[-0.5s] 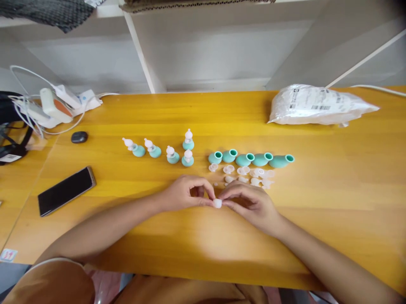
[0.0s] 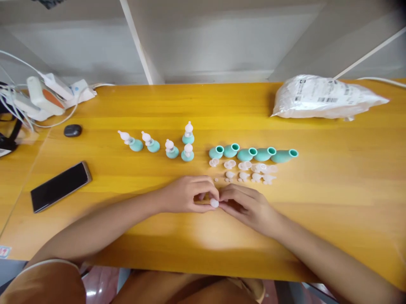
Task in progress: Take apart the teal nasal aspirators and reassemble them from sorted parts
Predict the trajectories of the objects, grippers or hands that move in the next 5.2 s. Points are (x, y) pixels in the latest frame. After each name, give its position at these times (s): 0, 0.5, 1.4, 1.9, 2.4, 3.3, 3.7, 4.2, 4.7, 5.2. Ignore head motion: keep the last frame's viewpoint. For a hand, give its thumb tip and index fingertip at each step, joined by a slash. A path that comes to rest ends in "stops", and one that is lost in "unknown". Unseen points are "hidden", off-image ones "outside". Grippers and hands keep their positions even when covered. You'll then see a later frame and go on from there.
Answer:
white silicone nozzle tip: (214, 203) (208, 188) (202, 181) (201, 182) (201, 182) (201, 191) (196, 193) (192, 197) hidden hidden
clear plastic collar piece: (214, 163) (214, 163) (214, 163) (208, 166) (208, 169) (208, 181) (208, 183) (208, 185) (212, 187) (214, 191)
tiny clear valve insert: (216, 179) (216, 179) hidden hidden hidden hidden hidden hidden (225, 189) (224, 196)
left hand: (216, 208)/(216, 203) (204, 191)/(210, 191) (199, 184)/(205, 178) (200, 186)/(208, 178) (199, 185)/(209, 178) (213, 191)/(215, 182) (209, 188)/(217, 178) (207, 189)/(215, 183) (215, 196)/(217, 187) (218, 202)/(219, 193)
right hand: (220, 205)/(219, 203) (230, 182)/(220, 175) (221, 178)/(208, 173) (222, 179)/(209, 173) (218, 180)/(210, 176) (219, 189)/(212, 189) (222, 183)/(219, 179) (222, 184)/(218, 183) (230, 192)/(226, 193) (226, 200)/(222, 197)

